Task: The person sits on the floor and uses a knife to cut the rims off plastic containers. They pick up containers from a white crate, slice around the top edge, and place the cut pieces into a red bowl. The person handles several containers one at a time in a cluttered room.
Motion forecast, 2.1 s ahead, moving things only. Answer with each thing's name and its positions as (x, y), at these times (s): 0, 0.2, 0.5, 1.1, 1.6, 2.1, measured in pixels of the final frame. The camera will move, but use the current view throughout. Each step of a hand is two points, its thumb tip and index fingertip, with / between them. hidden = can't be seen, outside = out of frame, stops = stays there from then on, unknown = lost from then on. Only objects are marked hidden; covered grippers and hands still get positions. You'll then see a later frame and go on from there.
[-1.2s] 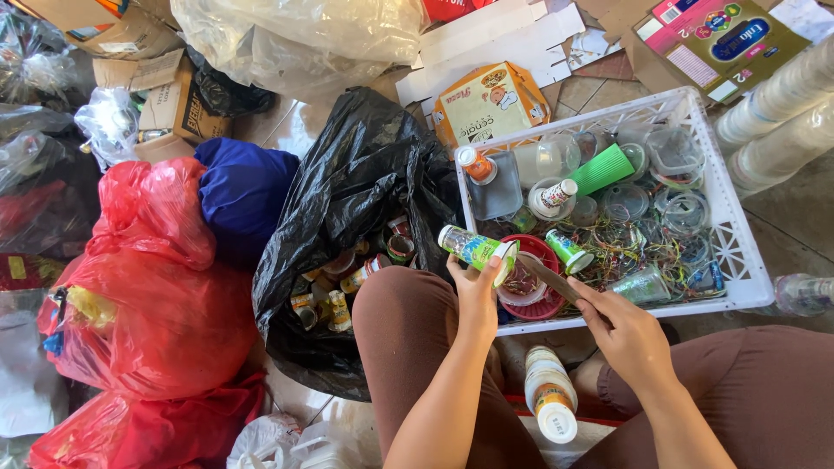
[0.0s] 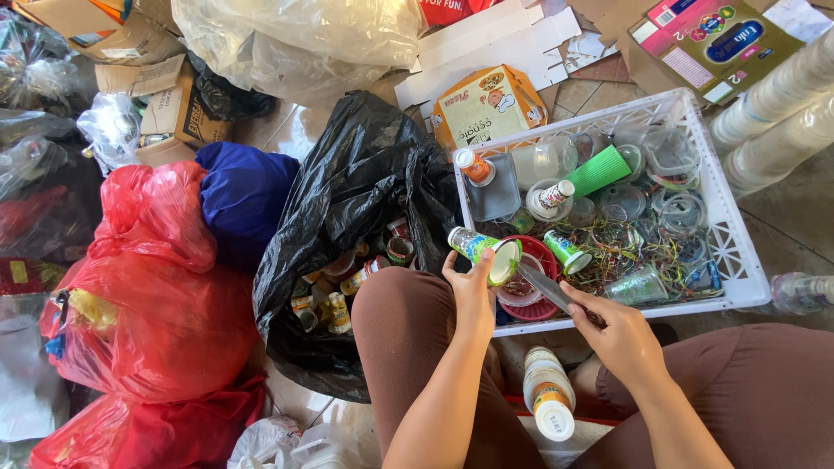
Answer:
green printed plastic cup: (483, 251) (483, 254) (483, 255) (488, 255) (493, 253) (524, 273)
knife with dark handle: (558, 294) (557, 297) (557, 299) (556, 301) (562, 298) (593, 283)
left hand: (485, 257)/(457, 252) (481, 257)/(453, 254) (477, 256)/(451, 255) (478, 256)/(456, 258) (477, 256)/(462, 257) (524, 283)/(497, 264)
right hand: (574, 313)/(568, 285) (573, 314)/(567, 288) (572, 317)/(566, 290) (570, 321)/(565, 297) (577, 320)/(570, 292) (551, 302)/(567, 269)

